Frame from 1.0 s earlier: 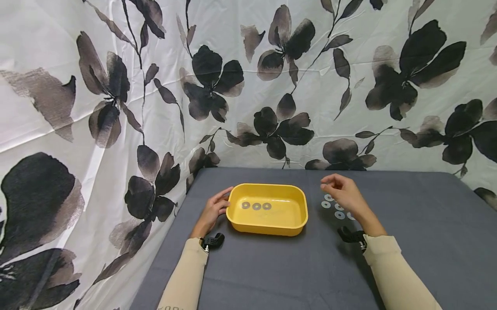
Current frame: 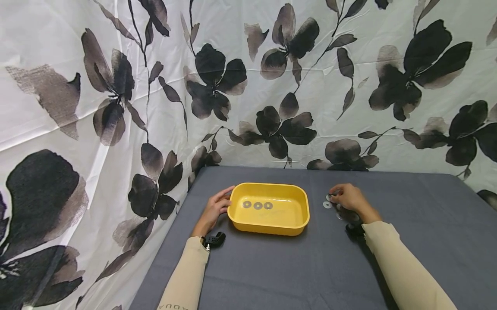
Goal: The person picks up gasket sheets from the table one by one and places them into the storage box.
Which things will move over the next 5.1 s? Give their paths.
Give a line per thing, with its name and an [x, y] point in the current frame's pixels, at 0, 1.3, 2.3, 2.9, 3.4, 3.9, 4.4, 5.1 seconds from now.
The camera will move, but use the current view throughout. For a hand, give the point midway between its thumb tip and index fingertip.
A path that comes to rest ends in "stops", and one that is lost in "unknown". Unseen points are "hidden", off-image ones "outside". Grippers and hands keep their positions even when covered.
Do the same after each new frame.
gray ring gasket: [330, 197] [333, 195] [321, 187] [317, 188] [309, 188] [299, 191] [289, 192] [283, 194]
right hand: [337, 196] [336, 193] [327, 188] [322, 189] [314, 190] [304, 193] [293, 194] [287, 195]

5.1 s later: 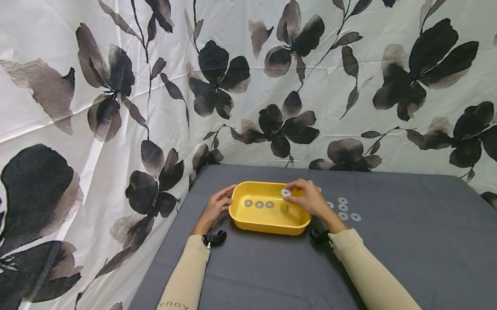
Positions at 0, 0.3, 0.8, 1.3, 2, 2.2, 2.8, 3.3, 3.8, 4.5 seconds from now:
gray ring gasket: [286, 193] [284, 193] [281, 196] [281, 197] [280, 205] stops
right hand: [290, 194] [289, 195] [286, 197] [286, 198] [285, 198] [286, 197] [318, 188] [335, 202] [336, 205] [333, 200]

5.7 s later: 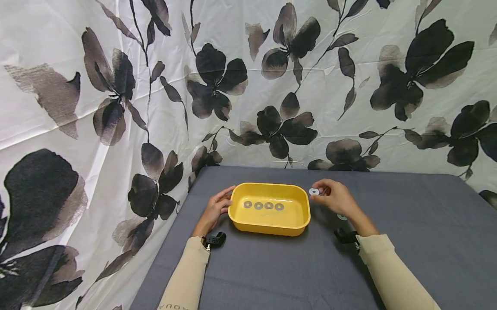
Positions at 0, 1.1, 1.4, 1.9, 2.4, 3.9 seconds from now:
gray ring gasket: [314, 191] [290, 194] [280, 195] [265, 198] [254, 203] [245, 208]
right hand: [319, 194] [294, 196] [284, 197] [269, 201] [259, 206] [248, 209]

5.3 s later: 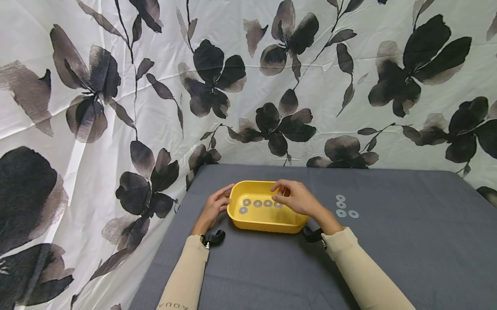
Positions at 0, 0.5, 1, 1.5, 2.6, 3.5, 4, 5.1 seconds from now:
gray ring gasket: [340, 198] [340, 198] [339, 197] [339, 197] [339, 196] [330, 190] [324, 188] [305, 185]
right hand: [278, 196] [331, 188] [348, 197] [348, 198] [346, 192] [335, 192] [329, 190] [310, 187]

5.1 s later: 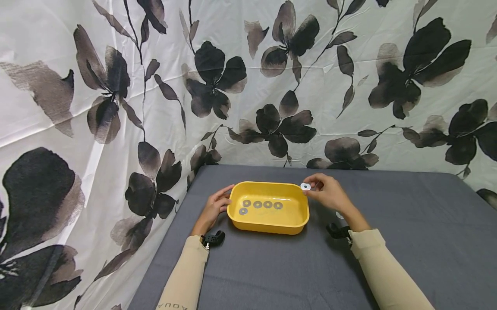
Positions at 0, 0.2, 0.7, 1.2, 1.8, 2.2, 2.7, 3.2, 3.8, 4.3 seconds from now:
gray ring gasket: [305, 187] [302, 188] [291, 192] [283, 196] [272, 198] [265, 197] [258, 202] [255, 204] [254, 208] [255, 212]
right hand: [310, 189] [307, 189] [296, 194] [288, 199] [277, 201] [269, 200] [263, 204] [260, 207] [259, 210] [263, 202]

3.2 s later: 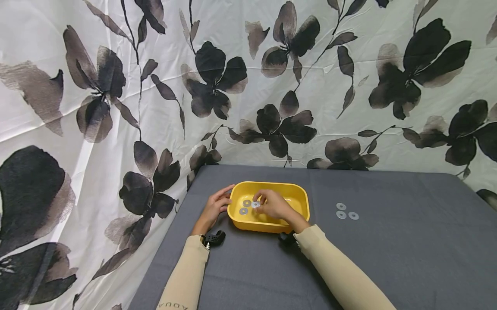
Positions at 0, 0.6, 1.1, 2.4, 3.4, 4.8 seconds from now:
gray ring gasket: [341, 207] [341, 207] [341, 207] [341, 207] [341, 205] [337, 193]
right hand: [260, 207] [259, 210] [264, 202] [346, 204] [349, 207] [342, 195]

